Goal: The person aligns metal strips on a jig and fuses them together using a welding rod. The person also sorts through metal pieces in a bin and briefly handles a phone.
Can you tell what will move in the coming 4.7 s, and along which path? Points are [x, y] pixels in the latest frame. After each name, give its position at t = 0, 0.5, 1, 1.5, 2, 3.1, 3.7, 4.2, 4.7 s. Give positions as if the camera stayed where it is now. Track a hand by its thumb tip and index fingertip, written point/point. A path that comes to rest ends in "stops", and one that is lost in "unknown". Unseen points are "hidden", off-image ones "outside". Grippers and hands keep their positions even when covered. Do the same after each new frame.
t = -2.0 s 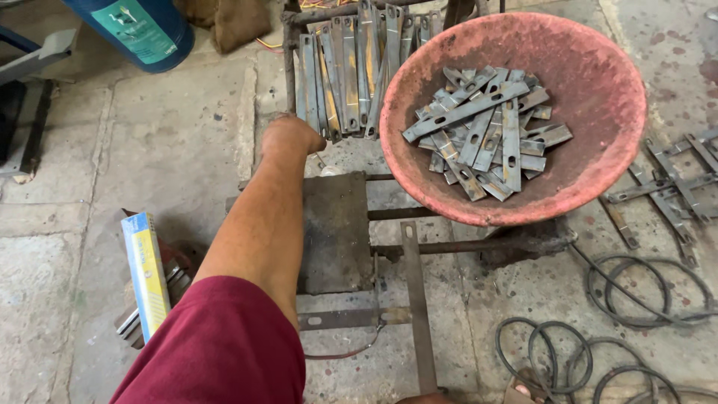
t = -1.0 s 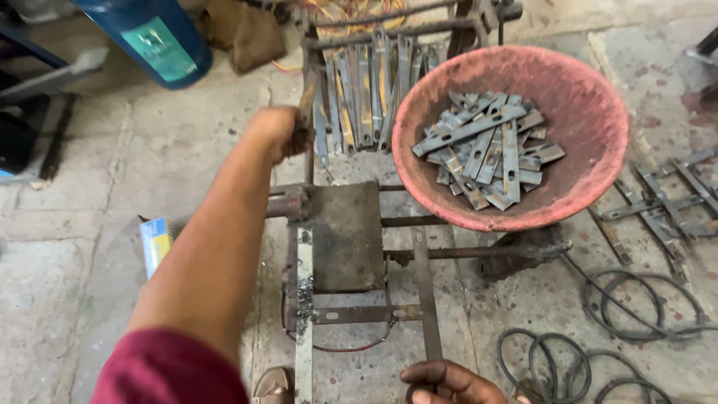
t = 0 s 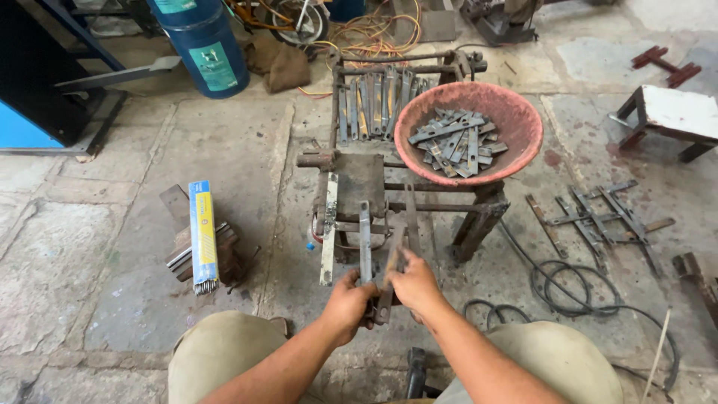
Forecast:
long grey metal strip: [366, 249] [327, 203] [329, 212] [328, 212] [328, 215] [323, 224] stops
long rusty metal strip: [392, 267] [404, 230] [408, 225] [405, 225] [406, 227] [434, 218] [433, 215] [433, 216] [421, 223]
left hand: [374, 287]/[375, 282] [329, 250]/[319, 228] [335, 256]/[317, 228] [332, 254]/[317, 230] [333, 256]/[318, 232] [322, 247]/[305, 244] [330, 283]/[311, 277] [331, 283]/[311, 277] [333, 268]/[298, 269]
right hand: [388, 271]/[395, 243] [396, 248]/[406, 226] [397, 243]/[409, 221] [396, 244]/[408, 222] [396, 243]/[408, 222] [427, 225]/[426, 218] [424, 226]/[427, 214] [424, 227]/[426, 214] [414, 237]/[418, 225]

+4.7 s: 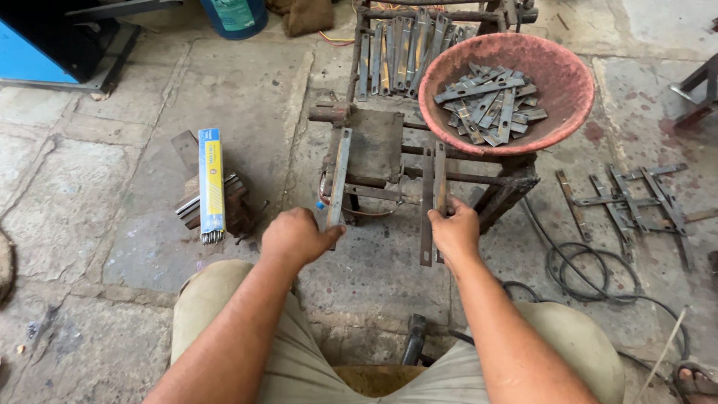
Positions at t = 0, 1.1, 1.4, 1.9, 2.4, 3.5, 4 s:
long rusty metal strip: [441, 195] [433, 203] stops
left hand: [344, 233]/[307, 230] [341, 228]/[305, 231] [341, 229]/[311, 236] [342, 230]/[314, 237] [343, 230]/[316, 236] [343, 230]/[316, 235] [342, 218]/[315, 219]
right hand: [431, 210]/[437, 198] [424, 217]/[433, 207] [420, 220]/[435, 201] [420, 220]/[437, 200] [421, 220]/[435, 201] [420, 220]/[436, 201] [423, 210]/[444, 197]

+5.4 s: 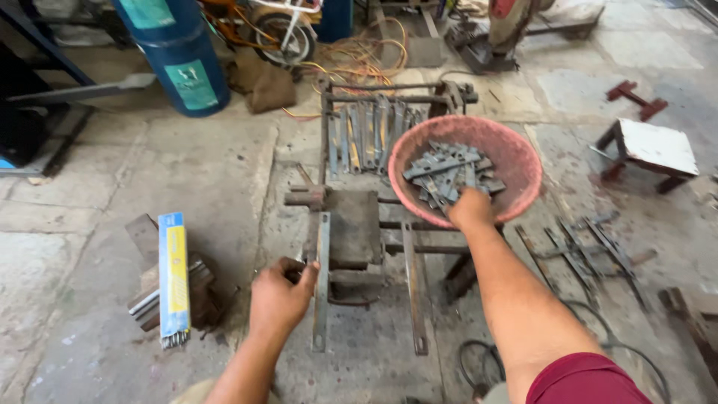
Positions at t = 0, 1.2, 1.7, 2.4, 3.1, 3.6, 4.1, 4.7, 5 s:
short slotted metal strip: [469, 183] [367, 255] [388, 279] [380, 278] [382, 281] [379, 281] stops
left hand: [315, 264]/[302, 271] [366, 272]/[381, 265] [373, 281]/[383, 264] [364, 283]/[376, 269] [366, 287]/[379, 273] [341, 278]/[360, 243] [335, 279]/[360, 244] [340, 281]/[362, 247] [370, 307]/[381, 273]
right hand: [446, 208]/[458, 192] [396, 306]/[397, 288] [492, 258]/[494, 252] [488, 252]/[492, 245] [482, 254]/[487, 248] [430, 270]/[440, 243] [405, 298]/[394, 253] [403, 293]/[399, 248] [434, 244]/[449, 219]

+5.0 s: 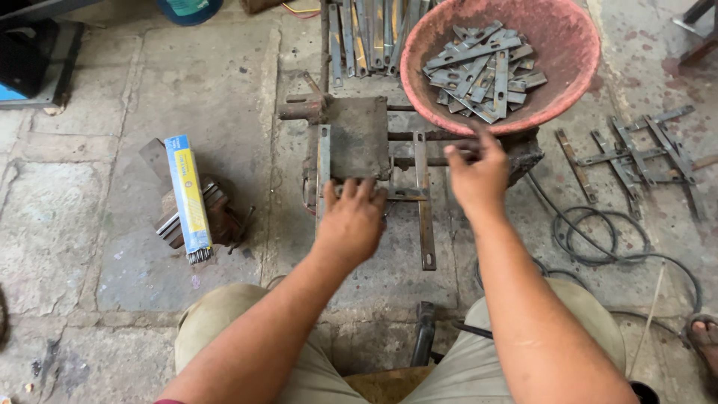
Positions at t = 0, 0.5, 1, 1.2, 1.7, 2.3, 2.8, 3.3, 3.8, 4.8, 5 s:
black electrode holder with welding rod: [643, 403] [643, 403] [643, 403] [643, 403] [643, 403] [712, 399] [591, 365] [572, 350] [570, 351] [578, 358] [577, 353]
left hand: [373, 223]/[384, 187] [379, 217]/[382, 195] [378, 214]/[381, 196] [378, 213]/[381, 198] [378, 218]/[379, 196] [376, 222]/[378, 198] [377, 229]/[375, 196] [377, 226]/[378, 199] [378, 225]/[378, 200] [384, 223]/[383, 189] [386, 232]/[380, 200]
right hand: [445, 153]/[464, 123] [472, 142]/[486, 122] [562, 149]/[574, 120] [671, 246]/[691, 218] [674, 373]/[686, 375] outside/[707, 348] [538, 334]/[574, 317] [512, 332]/[573, 292] [510, 333]/[569, 290] [514, 335]/[558, 303] [514, 333]/[556, 307]

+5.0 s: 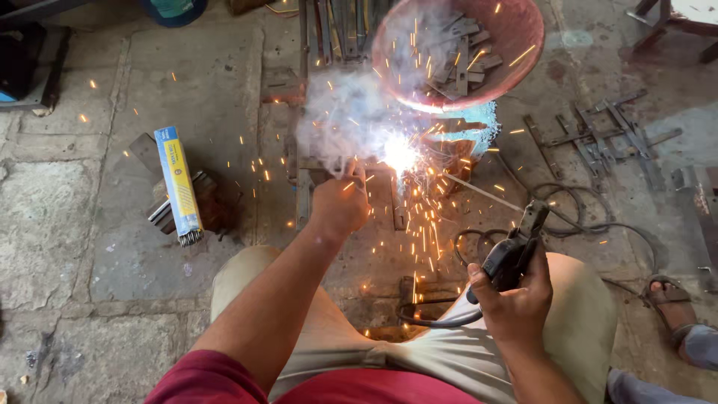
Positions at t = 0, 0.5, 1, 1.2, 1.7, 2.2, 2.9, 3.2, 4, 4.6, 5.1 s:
black electrode holder with welding rod: [510, 258] [509, 254] [511, 254] [511, 253] [519, 250] [419, 244] [326, 283] [305, 280] [280, 259] [270, 258] [272, 258]
right hand: [472, 269]/[506, 245] [473, 262]/[502, 246] [476, 261]/[502, 249] [476, 261]/[502, 250] [486, 252]/[512, 239] [407, 260]/[424, 218] [321, 307]/[317, 252] [303, 307]/[293, 253] [271, 281]/[263, 233] [263, 279]/[256, 237] [264, 275]/[260, 230]

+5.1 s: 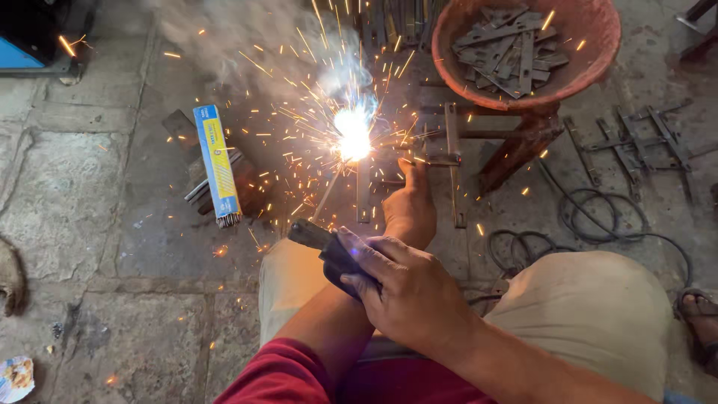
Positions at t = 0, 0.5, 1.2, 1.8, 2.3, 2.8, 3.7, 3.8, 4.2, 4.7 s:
long grey metal strip: [363, 168] [363, 168] [363, 168] [363, 168] [363, 168] [363, 168] [367, 162] [370, 163] [418, 144] [409, 152]
long rusty metal strip: [455, 165] [455, 165] [455, 165] [455, 165] [455, 165] [455, 165] [459, 138] [456, 131] [354, 88] [356, 86]
short slotted metal strip: [411, 157] [411, 155] [411, 156] [412, 155] [412, 156] [413, 155] [411, 149] [409, 140] [393, 118] [385, 114]
black electrode holder with welding rod: [340, 258] [338, 256] [349, 251] [350, 251] [407, 230] [606, 210] [594, 203] [589, 207] [582, 185] [505, 201]
left hand: [420, 202]/[412, 162] [418, 202]/[413, 163] [419, 198]/[416, 161] [423, 194]/[411, 155] [424, 197]/[416, 164] [441, 203]/[428, 166] [469, 197]/[446, 188] [463, 180]/[440, 175] [355, 136]/[361, 132] [357, 138]/[362, 131]
right hand: [344, 279]/[341, 230] [345, 281]/[340, 229] [355, 276]/[348, 221] [354, 272]/[352, 220] [412, 239]/[421, 199] [667, 189]/[607, 195] [627, 171]/[600, 183] [620, 171]/[598, 181] [550, 194]/[584, 167] [474, 223]/[515, 175]

